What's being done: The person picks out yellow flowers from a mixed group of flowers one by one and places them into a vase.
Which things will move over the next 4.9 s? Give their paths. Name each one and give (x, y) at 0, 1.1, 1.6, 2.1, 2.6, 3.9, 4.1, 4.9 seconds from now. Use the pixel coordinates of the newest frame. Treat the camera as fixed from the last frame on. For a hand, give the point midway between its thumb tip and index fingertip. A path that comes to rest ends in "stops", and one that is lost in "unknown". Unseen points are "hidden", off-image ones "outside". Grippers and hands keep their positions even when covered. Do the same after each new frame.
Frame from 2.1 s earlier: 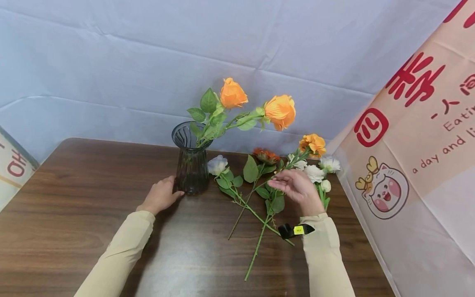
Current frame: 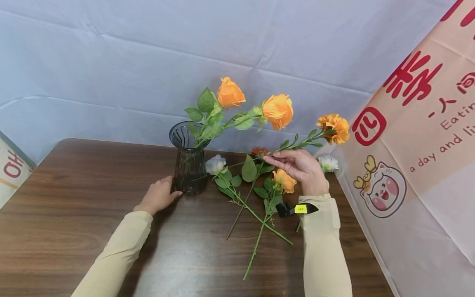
orange-yellow carnation: (311, 139) (316, 125) (321, 122) (320, 118) (312, 110) (285, 115) (281, 116) (265, 115)
right hand: (281, 153) (283, 135) (285, 133) (279, 133) (267, 132) (243, 135) (240, 135) (226, 139)

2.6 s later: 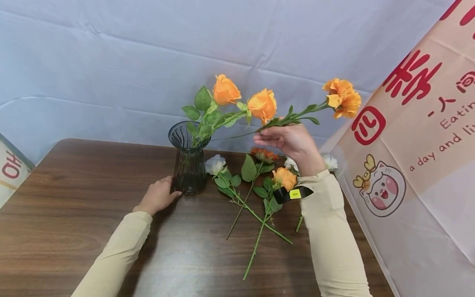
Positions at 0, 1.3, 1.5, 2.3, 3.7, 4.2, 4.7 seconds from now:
orange-yellow carnation: (312, 110) (284, 115) (280, 116) (265, 115) (259, 121) stops
right hand: (267, 132) (243, 134) (239, 135) (225, 139) (234, 147) (256, 153) (269, 169)

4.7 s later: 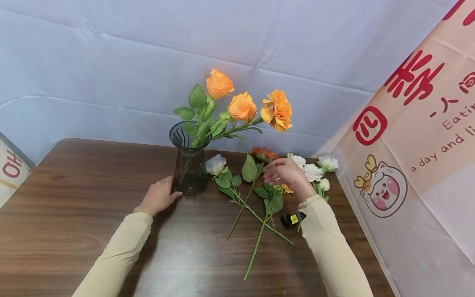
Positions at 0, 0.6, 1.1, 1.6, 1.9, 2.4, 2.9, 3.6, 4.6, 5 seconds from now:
orange-yellow rose: (272, 203) (272, 203) (272, 203) (272, 203) (272, 203) (269, 201) (270, 200) (271, 199) (278, 194) (279, 193)
right hand: (270, 169) (275, 197) (279, 208) (275, 211) (275, 213) (272, 215) (271, 215) (272, 212) (278, 204) (279, 201)

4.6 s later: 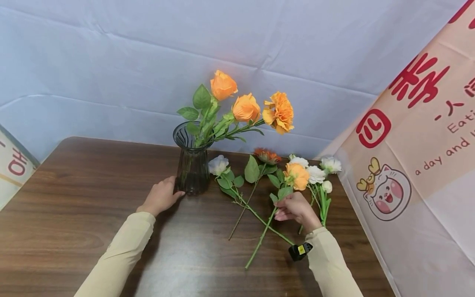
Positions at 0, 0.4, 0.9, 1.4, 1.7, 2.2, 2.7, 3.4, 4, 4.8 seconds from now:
orange-yellow rose: (283, 196) (284, 194) (287, 189) (290, 185) (291, 184) (293, 181) (296, 180) (298, 174) (298, 161) (302, 138)
right hand: (280, 206) (281, 202) (283, 197) (284, 192) (286, 189) (286, 187) (287, 186) (295, 185) (294, 174) (295, 151)

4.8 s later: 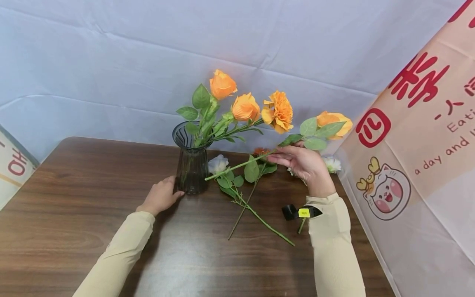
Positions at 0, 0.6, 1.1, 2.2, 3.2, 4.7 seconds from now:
orange-yellow rose: (301, 138) (306, 128) (307, 126) (308, 115) (296, 104) (280, 108)
right hand: (295, 151) (295, 138) (294, 133) (283, 130) (269, 116) (248, 119)

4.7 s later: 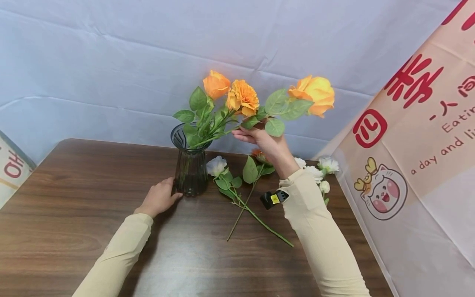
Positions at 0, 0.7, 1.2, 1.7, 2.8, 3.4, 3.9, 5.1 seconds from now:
orange-yellow rose: (277, 109) (274, 108) (274, 105) (274, 106) (272, 105) (271, 104) (272, 104) (270, 99)

